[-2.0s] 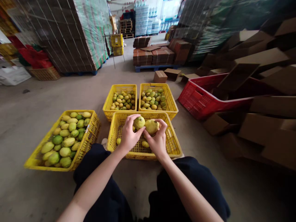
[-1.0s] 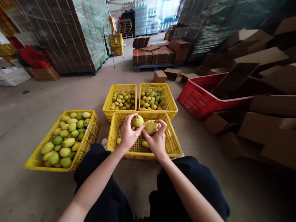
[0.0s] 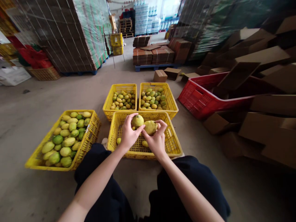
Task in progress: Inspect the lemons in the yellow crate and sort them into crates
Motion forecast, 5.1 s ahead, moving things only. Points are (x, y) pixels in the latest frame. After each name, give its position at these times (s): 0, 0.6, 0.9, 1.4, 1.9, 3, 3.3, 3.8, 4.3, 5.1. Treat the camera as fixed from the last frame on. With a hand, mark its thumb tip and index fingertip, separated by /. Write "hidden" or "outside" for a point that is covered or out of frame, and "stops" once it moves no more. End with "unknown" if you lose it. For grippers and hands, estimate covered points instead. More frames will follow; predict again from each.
small yellow-green lemon: (138, 121) (133, 120) (133, 123) (132, 124) (133, 125) (139, 123) (138, 120) (139, 125) (139, 126) (135, 126)
left hand: (144, 125)/(138, 115) (131, 116)/(134, 118) (130, 119)/(134, 120) (130, 121)/(134, 120) (130, 121)/(134, 121) (146, 128)/(141, 118) (140, 121)/(137, 115) (139, 118)/(143, 120) (144, 121)/(143, 122) (136, 117)/(138, 121)
right hand: (143, 128)/(155, 123) (153, 121)/(156, 120) (154, 122)/(149, 124) (154, 123)/(149, 125) (154, 124)/(150, 126) (148, 127)/(154, 118) (151, 125)/(157, 118) (145, 127)/(149, 123) (154, 122)/(154, 124) (157, 119)/(151, 123)

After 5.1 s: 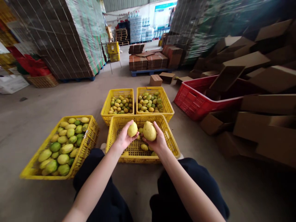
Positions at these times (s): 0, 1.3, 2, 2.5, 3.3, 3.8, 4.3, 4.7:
small yellow-green lemon: (132, 129) (124, 128) (121, 127) (121, 128) (123, 129) (124, 130) stops
left hand: (132, 120)/(135, 124) (121, 123)/(123, 123) (117, 124)/(120, 121) (119, 126)/(121, 124) (118, 122)/(121, 123) (121, 123)/(123, 123) (124, 126)/(125, 123) (123, 126)/(124, 123)

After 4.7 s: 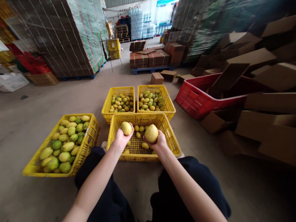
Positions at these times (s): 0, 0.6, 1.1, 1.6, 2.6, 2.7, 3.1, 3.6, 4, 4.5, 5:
small yellow-green lemon: (126, 128) (129, 130) (129, 130) (130, 129) (133, 127) (135, 128) (132, 129) stops
left hand: (124, 124)/(125, 122) (127, 126)/(129, 123) (126, 125)/(127, 125) (127, 125)/(130, 123) (131, 121)/(135, 122) (133, 121)/(137, 122) (129, 125)/(134, 125) stops
right hand: (155, 130)/(152, 128) (155, 130)/(149, 128) (155, 130)/(151, 128) (155, 130)/(152, 128) (151, 125)/(149, 126) stops

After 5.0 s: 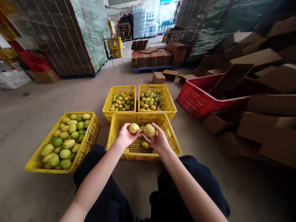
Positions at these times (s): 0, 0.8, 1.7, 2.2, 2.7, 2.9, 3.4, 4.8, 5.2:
right hand: (151, 124)/(150, 125) (149, 125)/(146, 126) stops

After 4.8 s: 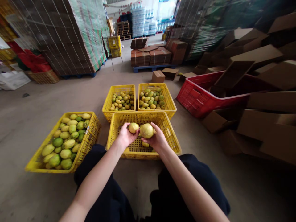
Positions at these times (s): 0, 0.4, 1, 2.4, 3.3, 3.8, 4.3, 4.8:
small yellow-green lemon: (133, 128) (133, 125) (140, 123) (136, 122) (132, 124) (133, 128) (131, 127) (130, 124)
large yellow lemon: hidden (147, 129) (153, 122) (152, 122) (150, 128) (149, 131) (149, 132) (150, 128)
left hand: (131, 124)/(135, 124) (131, 120)/(133, 119) (143, 128)/(140, 117) (137, 119)/(134, 115) (130, 119)/(135, 118) (132, 119)/(136, 120) (130, 120)/(134, 121) (129, 119)/(135, 113)

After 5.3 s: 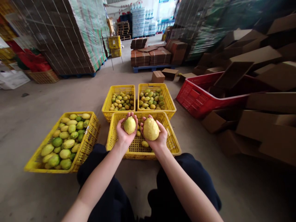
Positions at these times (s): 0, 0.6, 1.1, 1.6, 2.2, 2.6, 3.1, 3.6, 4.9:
small yellow-green lemon: (129, 125) (131, 126) (143, 162) hidden hidden hidden hidden hidden hidden
large yellow lemon: (151, 129) (147, 129) (161, 129) (165, 129) (141, 161) (156, 114) (156, 104) stops
round yellow lemon: (126, 151) (126, 151) (126, 151) (126, 151) (126, 151) (126, 151) (126, 151) hidden (116, 133)
left hand: (126, 119)/(128, 113) (127, 120)/(128, 115) (145, 157)/(149, 160) unknown
right hand: (155, 121)/(150, 116) (152, 121)/(149, 116) (168, 124)/(160, 119) (171, 126)/(165, 120) (138, 152)/(135, 156) (154, 115)/(152, 116) (154, 129)/(153, 129) unknown

